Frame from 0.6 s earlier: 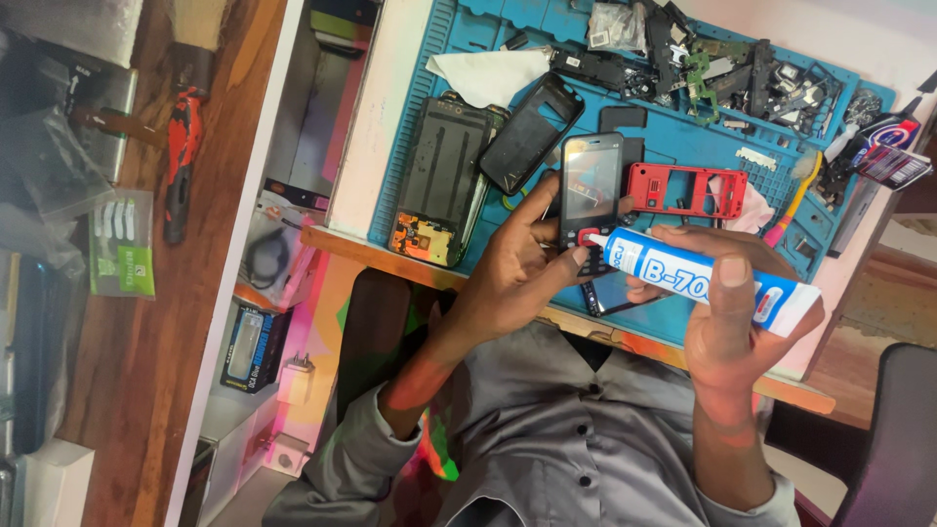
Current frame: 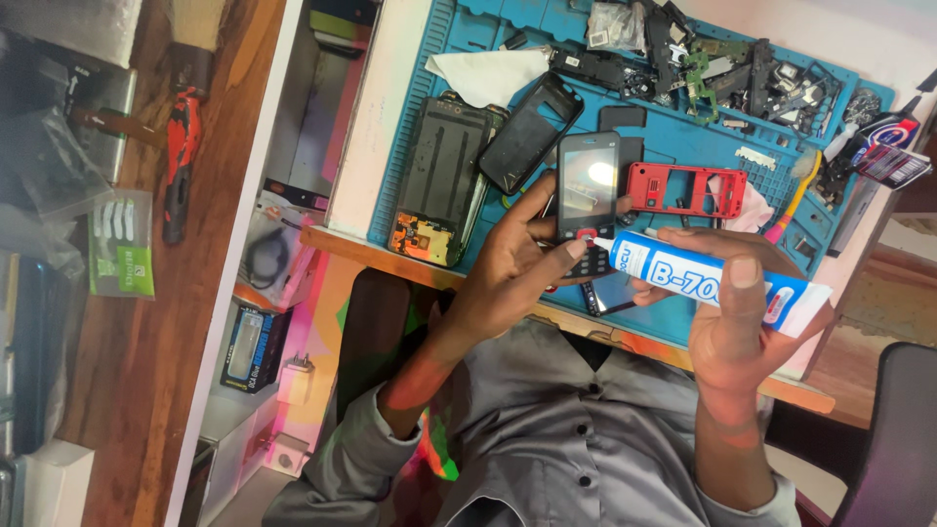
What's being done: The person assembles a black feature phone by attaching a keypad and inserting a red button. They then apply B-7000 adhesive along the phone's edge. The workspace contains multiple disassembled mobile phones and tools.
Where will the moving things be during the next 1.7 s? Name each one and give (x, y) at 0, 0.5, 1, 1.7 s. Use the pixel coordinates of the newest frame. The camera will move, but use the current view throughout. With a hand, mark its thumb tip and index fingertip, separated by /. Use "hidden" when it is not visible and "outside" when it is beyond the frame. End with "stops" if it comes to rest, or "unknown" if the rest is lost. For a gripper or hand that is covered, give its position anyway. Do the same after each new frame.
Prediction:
left hand: (578, 246)/(566, 169) (580, 251)/(560, 168) (562, 237)/(573, 167) (560, 225)/(584, 175)
right hand: (740, 261)/(682, 252) (732, 262)/(672, 252) (733, 260)/(677, 256) (719, 268)/(666, 255)

